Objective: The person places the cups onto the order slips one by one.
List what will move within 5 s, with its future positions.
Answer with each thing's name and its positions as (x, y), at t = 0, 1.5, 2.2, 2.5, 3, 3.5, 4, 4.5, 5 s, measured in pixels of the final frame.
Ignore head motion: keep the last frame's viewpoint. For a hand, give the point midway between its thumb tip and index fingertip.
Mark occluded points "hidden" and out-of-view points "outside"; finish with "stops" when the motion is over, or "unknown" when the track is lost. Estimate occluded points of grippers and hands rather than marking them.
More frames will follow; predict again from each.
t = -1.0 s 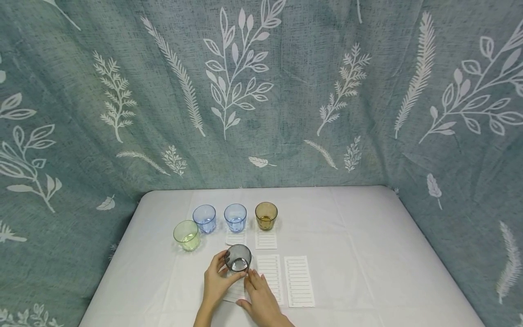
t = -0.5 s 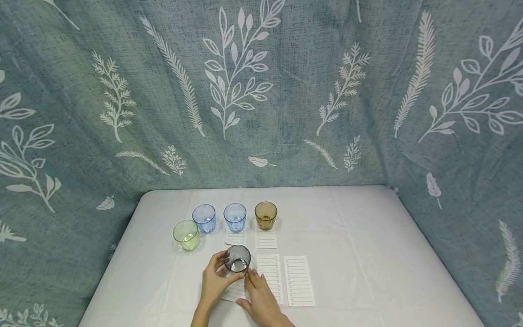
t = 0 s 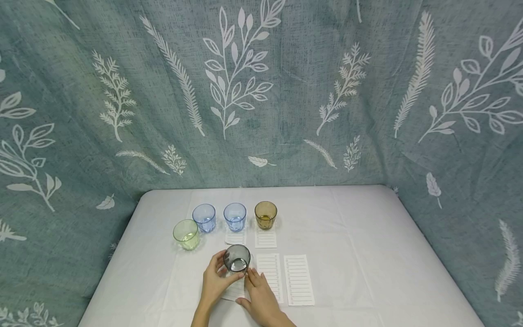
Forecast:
green glass cup: (186, 234) (186, 234) (186, 234) (186, 235) (186, 235) (187, 235) (185, 228) (195, 221) (212, 218)
left hand: (241, 257) (237, 255) (191, 236) (195, 232) (193, 231) (193, 231) (191, 225) (200, 218) (217, 216)
right hand: (248, 283) (250, 281) (276, 286) (277, 287) unknown

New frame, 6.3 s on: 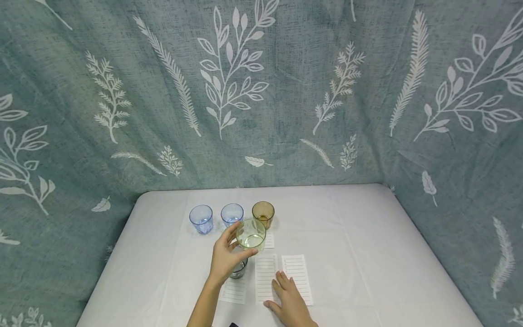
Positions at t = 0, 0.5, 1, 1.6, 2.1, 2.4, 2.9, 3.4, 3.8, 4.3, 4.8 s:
green glass cup: (251, 236) (262, 250) (264, 258) (267, 263) stops
left hand: (254, 232) (265, 245) (268, 252) (270, 258) (269, 259) (269, 258) (270, 258) (269, 259) (269, 258) (270, 260) (251, 252)

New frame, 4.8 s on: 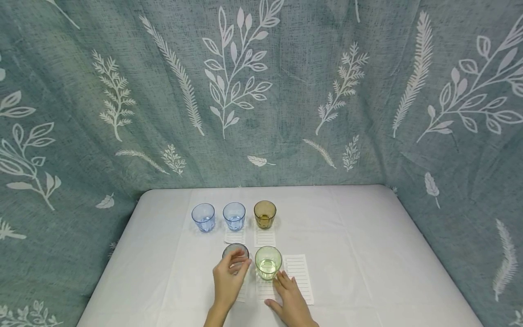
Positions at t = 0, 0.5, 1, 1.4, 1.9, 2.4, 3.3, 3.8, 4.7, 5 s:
blue glass cup: (203, 217) (203, 217) (203, 217) (203, 217) (204, 217) (202, 222) (204, 226) (217, 225) (260, 238) (275, 244)
left hand: (253, 250) (213, 227) (205, 213) (207, 208) (212, 212) (210, 217) (213, 220) (225, 220) (267, 232) (283, 238)
right hand: (275, 285) (275, 285) (275, 285) (276, 285) (275, 285) (276, 285) (291, 280) (305, 286) stops

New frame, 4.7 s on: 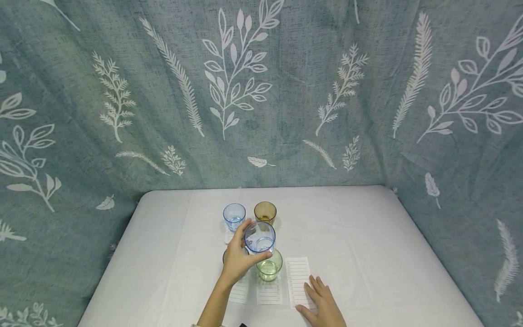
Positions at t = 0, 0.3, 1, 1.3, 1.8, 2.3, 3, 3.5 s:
blue glass cup: (260, 239) (275, 245) (296, 248) (303, 253) (308, 260) stops
left hand: (267, 233) (283, 239) (303, 244) (309, 248) (312, 254) stops

